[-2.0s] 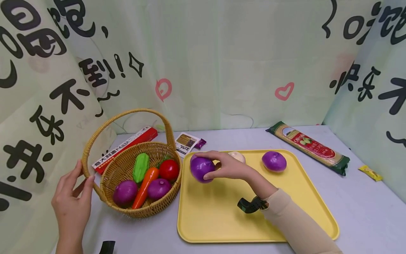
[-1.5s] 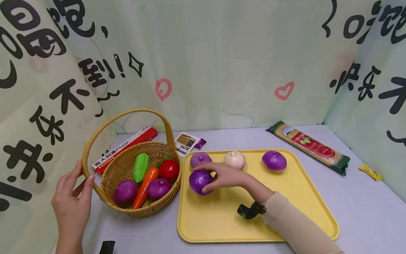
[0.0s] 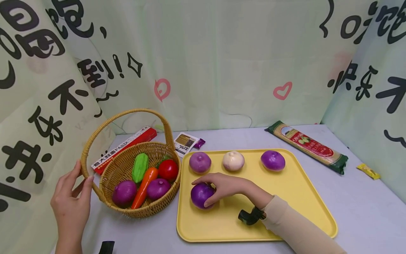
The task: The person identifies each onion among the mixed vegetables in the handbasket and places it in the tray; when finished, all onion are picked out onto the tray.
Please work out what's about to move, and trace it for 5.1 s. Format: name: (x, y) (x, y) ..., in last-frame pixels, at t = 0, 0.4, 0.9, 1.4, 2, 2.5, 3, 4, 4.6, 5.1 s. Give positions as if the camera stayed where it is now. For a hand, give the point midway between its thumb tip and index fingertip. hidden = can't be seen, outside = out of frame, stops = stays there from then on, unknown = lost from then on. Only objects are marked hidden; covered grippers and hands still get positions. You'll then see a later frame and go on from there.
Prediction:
right hand: (204, 193) (205, 191) (211, 177) (217, 164) (210, 156) (198, 154) (179, 152) (148, 168) stops

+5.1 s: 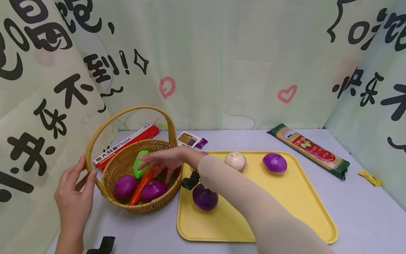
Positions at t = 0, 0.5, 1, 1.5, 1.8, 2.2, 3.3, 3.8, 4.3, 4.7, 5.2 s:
magenta onion: (154, 190) (150, 193) (147, 194) (147, 193) (147, 191) (151, 190) (154, 187) (154, 177) (157, 166) (170, 152) (194, 144)
right hand: (148, 164) (147, 179) (147, 187) (149, 193) (149, 189) (152, 188) (157, 188) (156, 176) (159, 165) (172, 151) (196, 144)

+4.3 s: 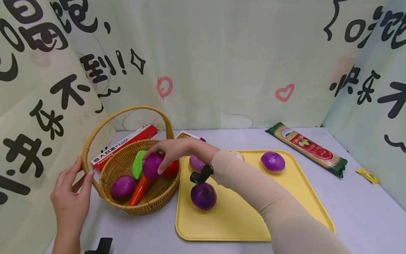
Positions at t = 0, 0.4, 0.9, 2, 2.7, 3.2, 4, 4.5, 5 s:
magenta onion: (154, 167) (166, 152) (191, 144) (239, 164) (245, 177) (244, 180) (242, 190) (241, 192) (240, 196)
right hand: (157, 166) (169, 151) (193, 143) (244, 164) (251, 176) (250, 179) (246, 188) (247, 190) (246, 192)

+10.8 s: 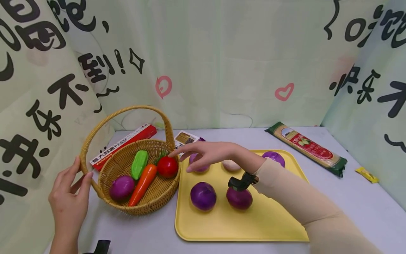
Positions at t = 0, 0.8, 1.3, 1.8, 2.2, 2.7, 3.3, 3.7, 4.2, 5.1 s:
right hand: (184, 163) (143, 167) (129, 164) (123, 159) (122, 163) (118, 166) (117, 174) (119, 181) (122, 184) (124, 185)

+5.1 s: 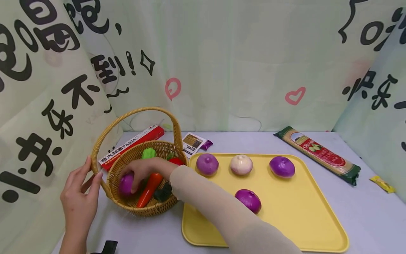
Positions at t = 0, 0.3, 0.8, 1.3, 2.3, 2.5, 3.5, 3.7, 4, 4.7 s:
magenta onion: (129, 184) (128, 177) (133, 165) (140, 162) (177, 151) (187, 148) (223, 144) (228, 145) (237, 145) (272, 142)
right hand: (132, 185) (131, 178) (137, 166) (143, 163) (178, 151) (190, 148) (225, 143) (230, 144) (239, 144) (276, 142)

